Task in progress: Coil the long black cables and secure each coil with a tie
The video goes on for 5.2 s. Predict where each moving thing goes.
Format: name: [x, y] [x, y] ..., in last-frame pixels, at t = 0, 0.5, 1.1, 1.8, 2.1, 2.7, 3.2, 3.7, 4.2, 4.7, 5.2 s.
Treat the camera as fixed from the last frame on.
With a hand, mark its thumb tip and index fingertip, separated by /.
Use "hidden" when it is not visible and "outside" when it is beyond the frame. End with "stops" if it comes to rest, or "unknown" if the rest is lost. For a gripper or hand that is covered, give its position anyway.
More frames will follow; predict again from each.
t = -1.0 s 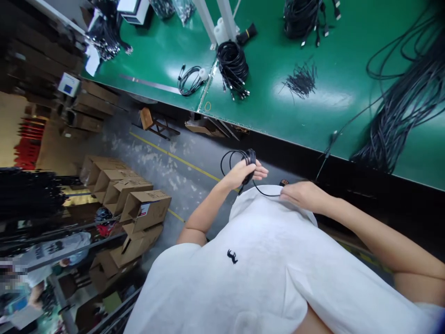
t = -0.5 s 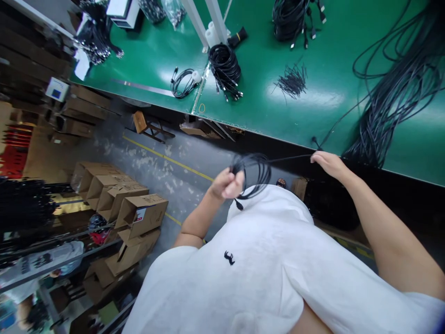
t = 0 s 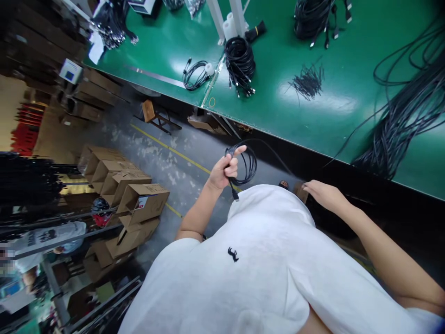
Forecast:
long black cable: [242, 165] [265, 184] [257, 188] [253, 138] [256, 135] [281, 127] [269, 141] [262, 136] [261, 142] [277, 136] [276, 111]
black twist tie: hidden hidden hidden hidden [317, 95] [285, 138] [273, 145] hidden hidden hidden hidden
left hand: [233, 152]/[241, 151] [271, 195]/[273, 201] [254, 174]/[256, 182] [254, 137]/[253, 150] [258, 134]/[257, 147] [279, 117]/[282, 132] [271, 131]/[271, 141] [273, 145]/[269, 147] [272, 130]/[264, 138] [281, 129]/[286, 119] [277, 118]/[276, 107]
right hand: [305, 187]/[303, 190] [275, 179]/[269, 174] [261, 177]/[264, 180] [312, 100]/[315, 98] [318, 97]/[317, 97] [287, 145]/[290, 150] [275, 147]/[279, 150] [268, 144]/[270, 146] [270, 137]/[272, 138] [287, 125]/[288, 129] [281, 104]/[283, 112]

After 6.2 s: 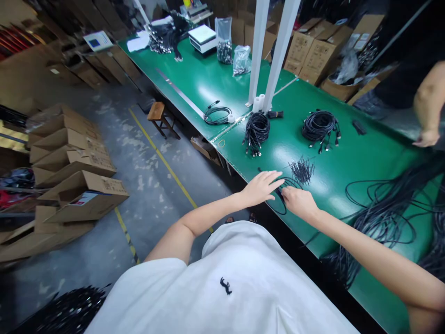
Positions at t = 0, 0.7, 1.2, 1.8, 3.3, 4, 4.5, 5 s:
long black cable: [280, 195] [274, 199] [276, 189] [258, 126] hidden hidden hidden hidden
long black cable: hidden hidden hidden hidden [288, 249] [203, 217] [224, 233] [240, 251]
left hand: [276, 201]/[281, 193] [276, 192]/[275, 197] [272, 176]/[273, 183] [254, 117]/[256, 118] [257, 255]/[249, 259] [200, 218]/[198, 220] [213, 244]/[221, 245] [239, 251]/[241, 250]
right hand: [284, 193]/[284, 195] [275, 199]/[271, 203] [290, 186]/[281, 185] [280, 162]/[277, 163] unknown

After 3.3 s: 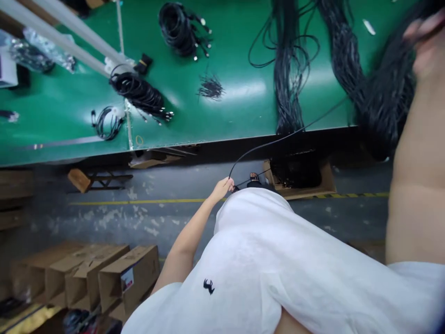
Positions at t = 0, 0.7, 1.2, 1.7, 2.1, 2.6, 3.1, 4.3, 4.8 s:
long black cable: [249, 152] [183, 199] [192, 192] [216, 189] [216, 184] [199, 190] [192, 191] [194, 187] [222, 189]
left hand: [235, 178]/[234, 186] [182, 203]/[183, 205] [178, 206]/[192, 201] [212, 189]/[217, 187] [215, 187]/[223, 190] [189, 181]/[195, 180] [166, 192]/[174, 191] [181, 182]/[187, 184] [226, 192]/[232, 195]

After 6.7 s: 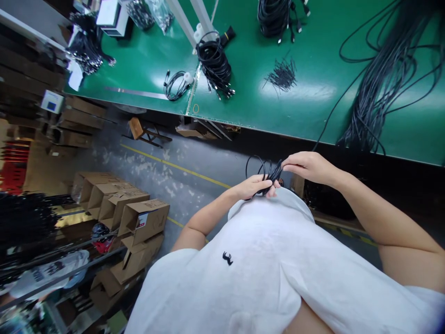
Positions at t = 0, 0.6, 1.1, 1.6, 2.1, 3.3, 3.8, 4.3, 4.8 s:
long black cable: [268, 173] [232, 166] [239, 174] [240, 172] [249, 195] [214, 158] [227, 141] [231, 115] [240, 117]
left hand: [275, 182]/[278, 186] [240, 162]/[242, 164] [227, 167]/[235, 163] [255, 180]/[256, 178] [257, 200]/[257, 204] [205, 162]/[214, 167] [218, 140]/[225, 151] [225, 112]/[229, 125] [237, 113]/[238, 125]
right hand: [282, 167]/[280, 169] [290, 201]/[290, 203] [309, 153]/[311, 160] [275, 189]/[277, 192] [255, 183]/[252, 186] [221, 161]/[226, 164] [229, 139]/[232, 135] [230, 123]/[234, 128] [241, 118]/[240, 114]

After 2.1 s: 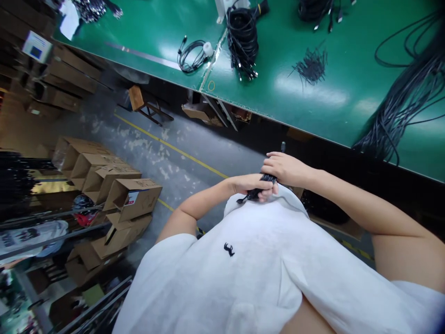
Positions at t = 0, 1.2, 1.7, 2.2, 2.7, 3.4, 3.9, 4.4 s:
long black cable: [264, 183] [231, 140] [248, 124] [255, 97] [264, 101] [275, 96] [284, 99] [272, 96]
left hand: [278, 187]/[274, 193] [227, 139]/[231, 148] [243, 118]/[244, 134] [252, 90]/[252, 106] [264, 94]/[262, 109] [277, 84]/[275, 102] [284, 105]/[278, 112] [273, 99]/[270, 107]
right hand: [270, 173]/[266, 176] [234, 145]/[239, 150] [247, 123]/[252, 120] [251, 106]/[254, 112] [264, 103]/[263, 99] [276, 97]/[264, 97] [295, 96]/[287, 97] [318, 74]/[321, 74]

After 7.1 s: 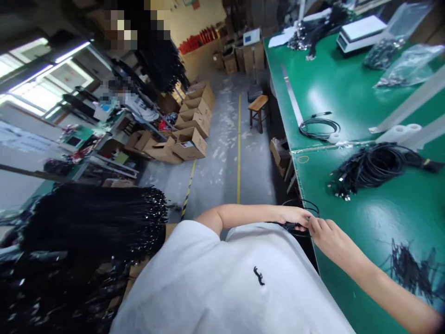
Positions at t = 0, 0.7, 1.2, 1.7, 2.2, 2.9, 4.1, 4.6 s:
long black cable: [300, 218] [317, 216] [329, 223] [336, 229] [332, 229] [354, 232] [395, 174] hidden
left hand: [320, 232]/[313, 226] [327, 214]/[340, 202] [335, 223]/[329, 213] [344, 242]/[341, 235] [333, 228]/[336, 229] [342, 211]/[341, 220] [361, 176]/[372, 171] [287, 193]/[290, 194]
right hand: [318, 228]/[314, 225] [334, 208]/[332, 215] [343, 217]/[340, 220] [346, 224]/[345, 226] [337, 224]/[332, 223] [372, 243]/[374, 238] [414, 175]/[424, 174] [330, 159]/[327, 160]

